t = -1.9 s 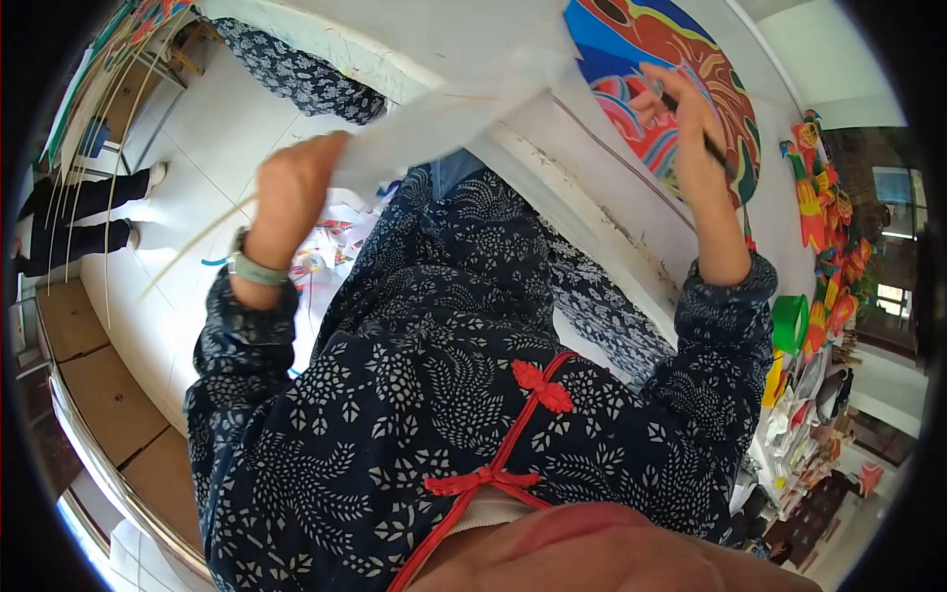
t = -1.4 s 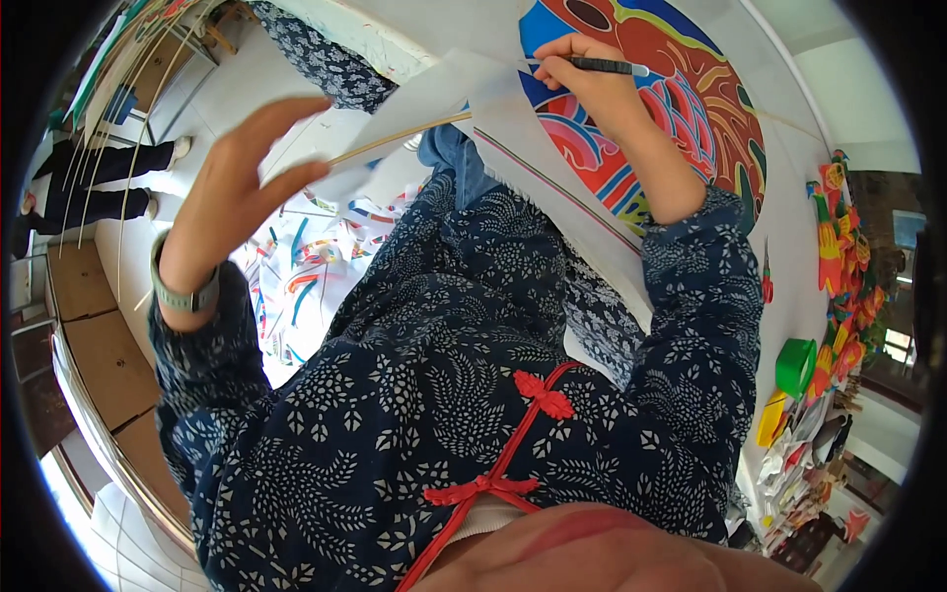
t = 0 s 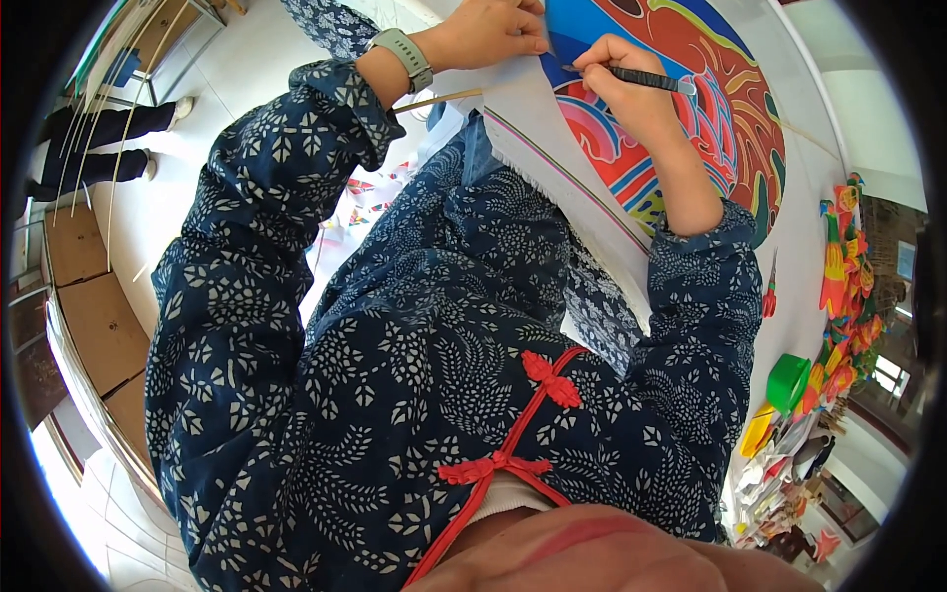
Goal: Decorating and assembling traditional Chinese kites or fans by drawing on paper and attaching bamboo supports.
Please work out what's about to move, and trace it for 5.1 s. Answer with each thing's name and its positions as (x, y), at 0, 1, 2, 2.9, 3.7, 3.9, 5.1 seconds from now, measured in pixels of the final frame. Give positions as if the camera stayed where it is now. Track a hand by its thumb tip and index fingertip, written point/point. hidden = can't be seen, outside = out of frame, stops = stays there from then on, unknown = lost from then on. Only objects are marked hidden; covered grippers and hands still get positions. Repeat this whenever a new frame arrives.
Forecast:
round painted fish kite with bamboo spar: (666, 111) (671, 127) (673, 127) (682, 126) (682, 126) (686, 113) (684, 102)
black craft knife: (639, 77) (657, 119) (706, 133) (706, 136) (715, 274) stops
red-handled scissors: (771, 290) (771, 290) (771, 290) (771, 290) (775, 280) (772, 282) (604, 111)
white paper edge strip with colored marks: (518, 118) (520, 120) (536, 131) (469, 201) stops
left hand: (540, 44)/(538, 38) (537, 51)/(532, 45) (578, 89)/(566, 91) (304, 229)/(306, 227) (341, 84)/(380, 73) (346, 90)/(392, 81) (369, 98)/(412, 90)
right hand: (587, 67)/(581, 66) (602, 103)/(598, 103) (650, 96)/(637, 96) (647, 98)/(635, 92) (778, 290)/(784, 280) (773, 286)/(776, 286) (616, 154)/(647, 144)

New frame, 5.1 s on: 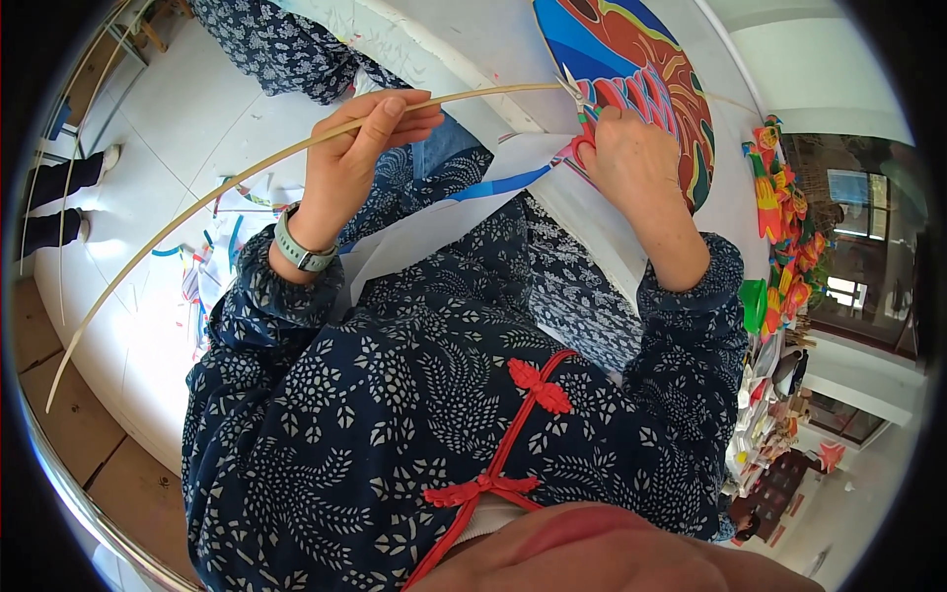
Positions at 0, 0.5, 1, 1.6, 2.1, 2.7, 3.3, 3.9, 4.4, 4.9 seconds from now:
round painted fish kite with bamboo spar: (636, 92) (637, 91) (635, 91) (627, 96) (654, 110) (654, 110) (646, 95) (637, 86) (643, 89) (646, 98)
black craft knife: (686, 226) (686, 226) (686, 226) (686, 226) (686, 226) (723, 229) (669, 81) (663, 89) (651, 88) (656, 98)
red-handled scissors: (582, 107) (582, 106) (581, 107) (714, 156) (727, 216) hidden hidden hidden hidden hidden
white paper edge strip with colored marks: (459, 204) (459, 204) (459, 204) (459, 204) (459, 204) (487, 139) (504, 163) (482, 166) (478, 171) (465, 171)
left hand: (394, 98)/(423, 94) (397, 99)/(426, 96) (398, 103)/(427, 98) (341, 73)/(377, 72) (423, 85)/(433, 83) (503, 90)/(501, 87) (534, 92)/(528, 83) (539, 93)/(513, 93) stops
right hand: (589, 142)/(614, 130) (610, 138)/(614, 132) (612, 141)/(614, 135) (709, 165)/(719, 165) (710, 217)/(718, 219) (701, 204)/(702, 194) (608, 64)/(591, 55) (587, 79)/(572, 71) (576, 83)/(568, 77) (582, 93)/(572, 90)

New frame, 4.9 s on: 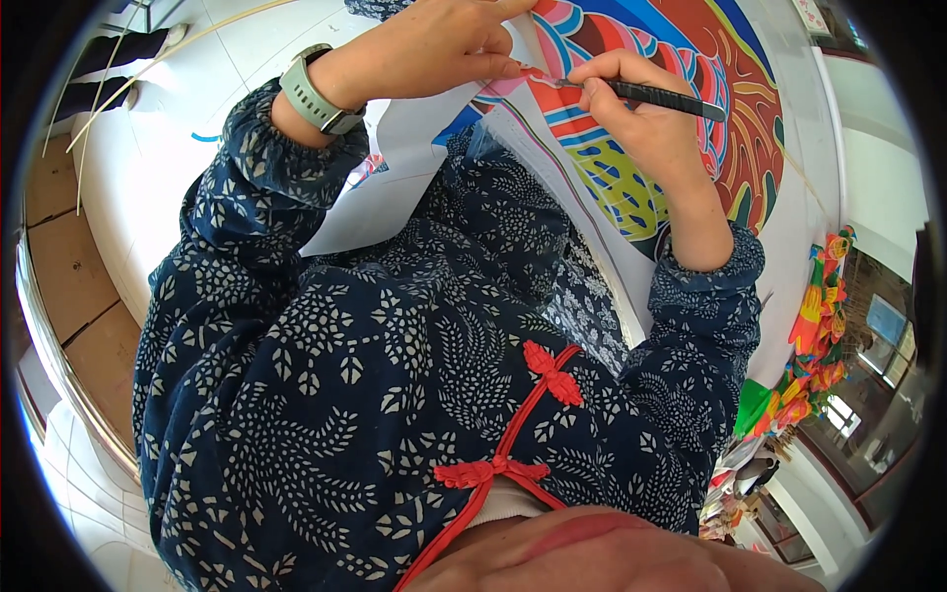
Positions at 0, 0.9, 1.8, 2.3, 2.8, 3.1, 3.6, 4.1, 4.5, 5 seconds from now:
round painted fish kite with bamboo spar: (663, 104) (706, 102) (726, 130) (747, 123) (728, 116) (708, 113) (683, 114) (684, 119) (697, 123) (684, 96)
black craft knife: (651, 95) (720, 153) (755, 316) (749, 304) (813, 386) (755, 244) (658, 137) (698, 196) (721, 186) (697, 164)
white paper edge strip with colored marks: (407, 148) (414, 138) (506, 194) (496, 194) (467, 144) (492, 164) (483, 160) (508, 143) (533, 161) (561, 225)
left hand: (525, 68)/(492, 62) (510, 52)/(498, 43) (595, 138)/(594, 147) (584, 137)/(588, 136) (554, 76)/(552, 82) (532, 116)/(514, 107) (518, 107)/(497, 94) (512, 115)/(496, 107) (488, 125)/(477, 114) (555, 148)/(550, 141)
right hand: (591, 82)/(579, 75) (642, 104)/(618, 86) (747, 297)/(762, 286) (745, 294)/(756, 283) (822, 328)/(821, 295) (655, 134)/(645, 102) (593, 99)/(584, 88) (628, 152)/(617, 141) (651, 146)/(636, 140) (616, 118)/(599, 107)

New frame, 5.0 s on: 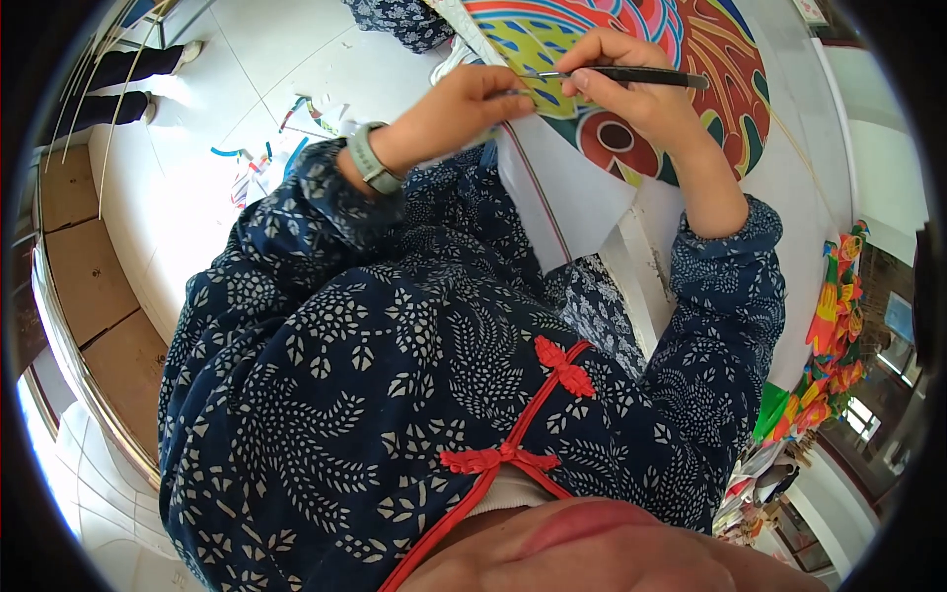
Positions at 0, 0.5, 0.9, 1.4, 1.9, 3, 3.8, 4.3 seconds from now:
round painted fish kite with bamboo spar: (629, 41) (617, 46) (616, 54) (616, 56) (610, 41) (598, 38) (608, 45) (608, 48)
black craft knife: (629, 74) (596, 61) (625, 80) (645, 99) (656, 87) (629, 59) (661, 89) (683, 73)
white paper edge strip with colored marks: (547, 185) (538, 163) (535, 164) (532, 158) (504, 122) (511, 131) (512, 140) (503, 137)
left hand: (533, 113)/(532, 111) (487, 98)/(470, 99) (492, 100)/(473, 102) (478, 113)/(467, 107) (453, 88)/(446, 80) (498, 92)/(481, 81) (505, 103)/(492, 93) (493, 106)/(485, 94)
right hand: (580, 76)/(566, 70) (553, 73)/(543, 71) (578, 92)/(571, 90) (604, 112)/(596, 109) (613, 97)/(602, 92) (579, 76)/(570, 73) (613, 101)/(605, 96) (631, 82)/(616, 73)

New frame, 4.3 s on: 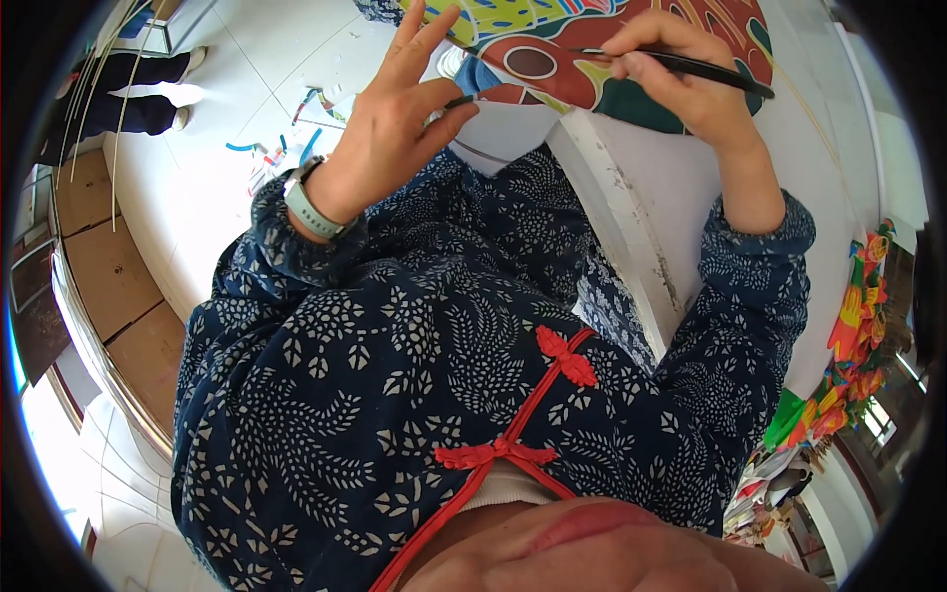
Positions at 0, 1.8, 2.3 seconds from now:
round painted fish kite with bamboo spar: (614, 27) outside outside
black craft knife: (688, 67) (777, 199) (777, 199)
white paper edge strip with colored marks: (503, 130) (504, 64) (504, 64)

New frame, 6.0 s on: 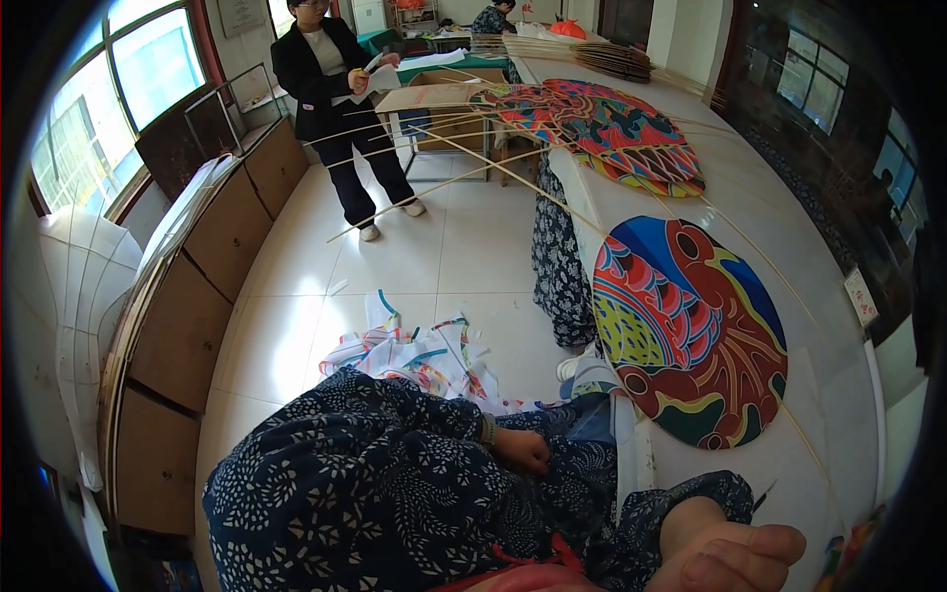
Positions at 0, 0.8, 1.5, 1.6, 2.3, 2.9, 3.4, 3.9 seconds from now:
right hand: outside/(694, 584) outside/(746, 591) outside outside outside/(691, 590) outside outside outside/(703, 579)

